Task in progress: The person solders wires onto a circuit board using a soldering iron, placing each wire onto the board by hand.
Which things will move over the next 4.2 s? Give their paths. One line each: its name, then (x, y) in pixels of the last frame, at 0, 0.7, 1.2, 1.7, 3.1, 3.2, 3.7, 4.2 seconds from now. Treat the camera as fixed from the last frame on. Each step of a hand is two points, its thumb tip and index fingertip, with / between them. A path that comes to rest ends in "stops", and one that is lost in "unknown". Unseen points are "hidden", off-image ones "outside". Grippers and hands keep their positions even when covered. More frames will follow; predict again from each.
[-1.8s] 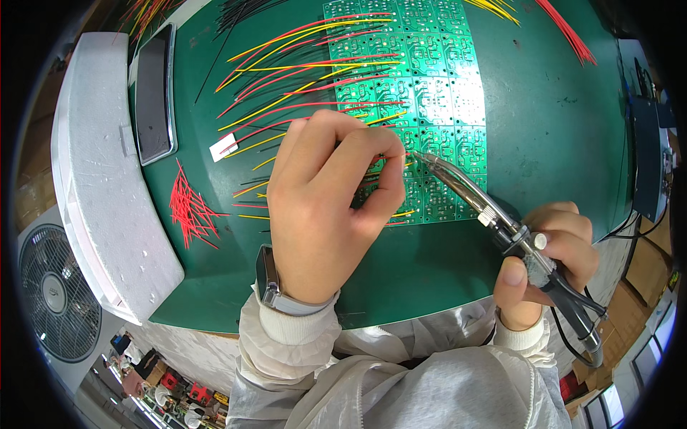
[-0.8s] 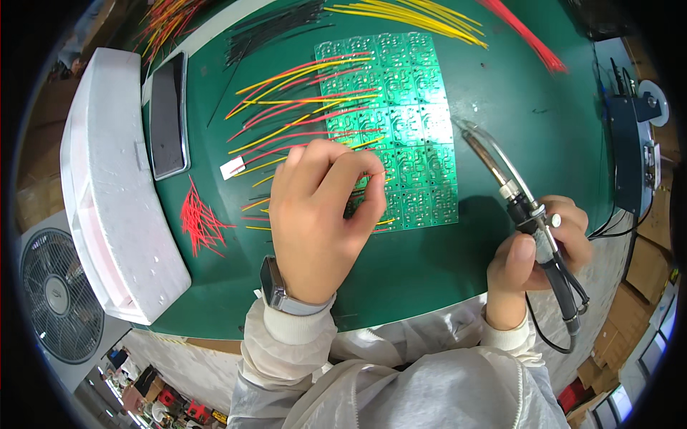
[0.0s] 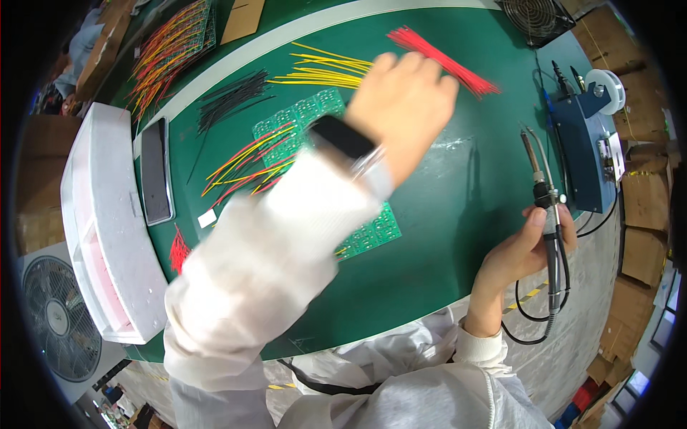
soldering iron: (545, 197) (542, 197) (504, 205) (450, 262) (432, 277) (432, 277) (428, 282) (432, 283)
long red wire: hidden (473, 51) (317, 240) (326, 255) (329, 254) (329, 255) (330, 255) hidden
left hand: (423, 106)/(436, 91) (467, 46)/(462, 40) (322, 242)/(321, 234) (334, 252)/(330, 242) (333, 250)/(332, 244) stops
right hand: (542, 212)/(560, 209) (537, 211)/(555, 209) (502, 223)/(527, 214) (436, 287)/(478, 261) (422, 293)/(455, 271) (424, 293)/(455, 272) (416, 301)/(449, 279) (419, 304)/(456, 282)

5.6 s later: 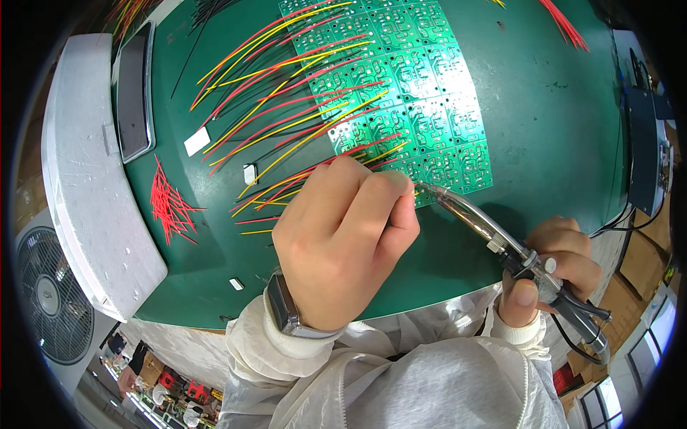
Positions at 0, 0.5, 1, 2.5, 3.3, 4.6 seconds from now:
soldering iron: (522, 262) (520, 263) (523, 260) (556, 229) (555, 224) (554, 139)
green circuit board panel: (394, 84) (394, 84) (394, 84) (407, 143) (414, 147) (414, 147)
long red wire: (339, 156) (339, 156) (339, 156) (336, 222) (336, 222) hidden
long red wire: hidden hidden hidden (363, 261) (345, 264) hidden
short red wire: hidden hidden hidden hidden (192, 208) (385, 86)
right hand: (506, 289)/(551, 262) (505, 290)/(552, 261) (506, 290)/(553, 261) (563, 260)/(584, 233) (552, 246)/(576, 224) (561, 155)/(583, 141)

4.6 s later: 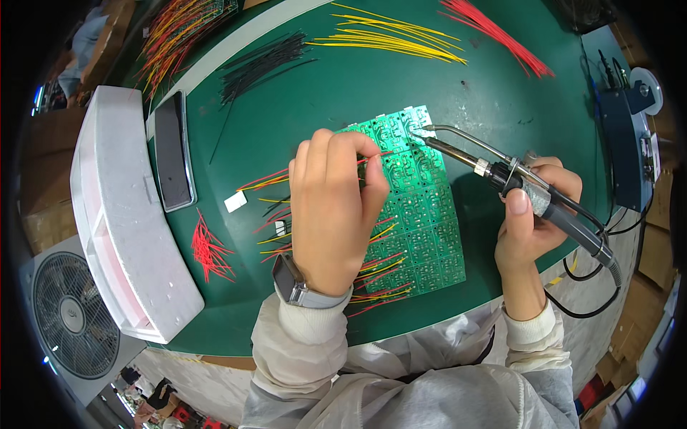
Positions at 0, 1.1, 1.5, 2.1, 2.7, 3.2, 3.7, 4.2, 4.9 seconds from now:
soldering iron: (507, 178) (489, 191) (489, 191) (484, 191) (484, 199) (483, 197) (489, 196) (499, 193) (500, 195)
right hand: (510, 191)/(537, 172) (481, 206)/(523, 183) (480, 205)/(521, 182) (477, 207)/(516, 182) (475, 216)/(514, 191) (473, 214)/(513, 190) (478, 211)/(519, 189) (489, 211)/(529, 189) (493, 209)/(530, 189)

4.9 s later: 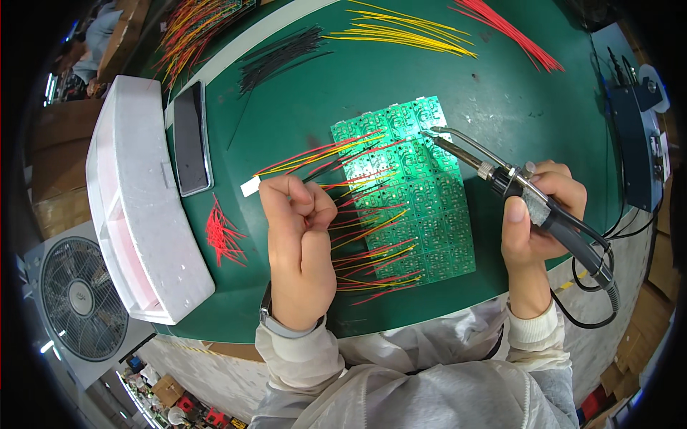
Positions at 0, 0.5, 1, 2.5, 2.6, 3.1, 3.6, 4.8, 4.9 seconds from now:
soldering iron: (509, 183) (507, 182) (506, 185) (509, 223) (509, 223) (504, 223) stops
short red wire: hidden hidden (312, 197) (405, 181) (406, 182) (404, 182) (404, 182) (409, 178) (410, 178)
left hand: (314, 231)/(307, 199) (304, 200)/(305, 179) (304, 205)/(304, 188) (395, 188)/(397, 179) (395, 188)/(397, 179) (394, 187)/(397, 181) (394, 188)/(395, 179) (398, 191)/(400, 182) (398, 191)/(400, 182)
right hand: (501, 197)/(539, 179) (500, 198)/(537, 179) (500, 200)/(537, 179) (500, 241)/(541, 216) (499, 241)/(540, 216) (493, 243)/(535, 217) (493, 243)/(535, 218) stops

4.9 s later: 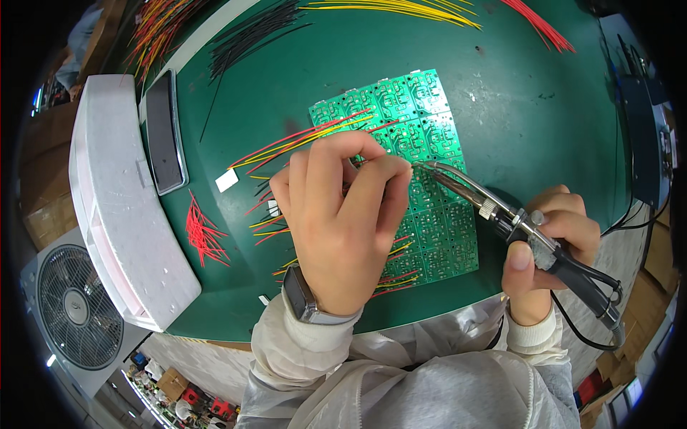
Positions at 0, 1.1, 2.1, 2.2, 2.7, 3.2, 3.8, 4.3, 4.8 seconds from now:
soldering iron: (515, 227) (518, 228) (545, 189) (546, 186) (542, 185) (542, 189) (538, 199) (514, 231) (508, 230)
short red wire: (406, 167) (407, 168) (360, 139) stops
short red wire: hidden hidden hidden hidden hidden (202, 215) (320, 210) (391, 177) (389, 176)
left hand: (392, 180)/(394, 171) (390, 178)/(394, 171) (409, 257)/(415, 232) (315, 238)/(306, 220) (204, 225)/(200, 216) (203, 216)/(198, 211) (302, 215)/(287, 202) (373, 185)/(377, 181) (374, 183)/(376, 181)
right hand: (504, 245)/(547, 222) (507, 245)/(554, 224) (537, 209)/(573, 190) (538, 206)/(572, 189) (536, 204)/(569, 188) (534, 209)/(570, 190) (529, 219)/(568, 203) (501, 252)/(545, 226) unknown

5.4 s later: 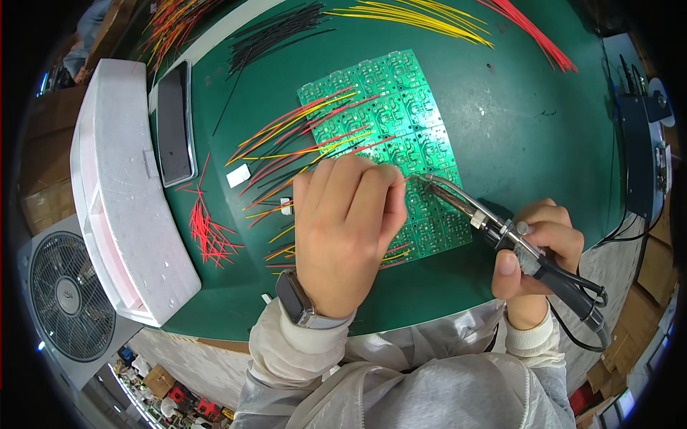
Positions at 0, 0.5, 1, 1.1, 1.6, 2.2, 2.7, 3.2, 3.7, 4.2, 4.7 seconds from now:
soldering iron: (503, 234) (502, 241) (509, 239) (513, 237) (536, 218) (535, 214) (532, 212) (530, 213) (538, 219) (525, 243) (516, 243)
short red wire: (403, 180) (403, 179) (402, 180) (401, 180) (388, 190) stops
short red wire: (204, 171) (204, 171) (204, 171) (204, 171) (204, 171) (204, 171) (205, 164) (315, 203) (459, 256) (406, 191) (404, 193)
left hand: (383, 186)/(388, 183) (384, 186)/(389, 183) (383, 188)/(389, 185) (384, 187)/(390, 184) (256, 223)/(249, 214) (191, 201)/(187, 194) (201, 165)/(196, 166) (414, 326)/(416, 315) (436, 261)/(444, 251) (387, 197)/(389, 193) (390, 198)/(390, 195)
right hand: (490, 252)/(533, 230) (487, 256)/(526, 238) (493, 258)/(533, 236) (499, 256)/(541, 234) (536, 241)/(566, 219) (532, 234)/(563, 216) (525, 232)/(560, 216) (521, 233)/(560, 216) (531, 236)/(567, 219) (510, 266)/(554, 241) (501, 262)/(547, 238)

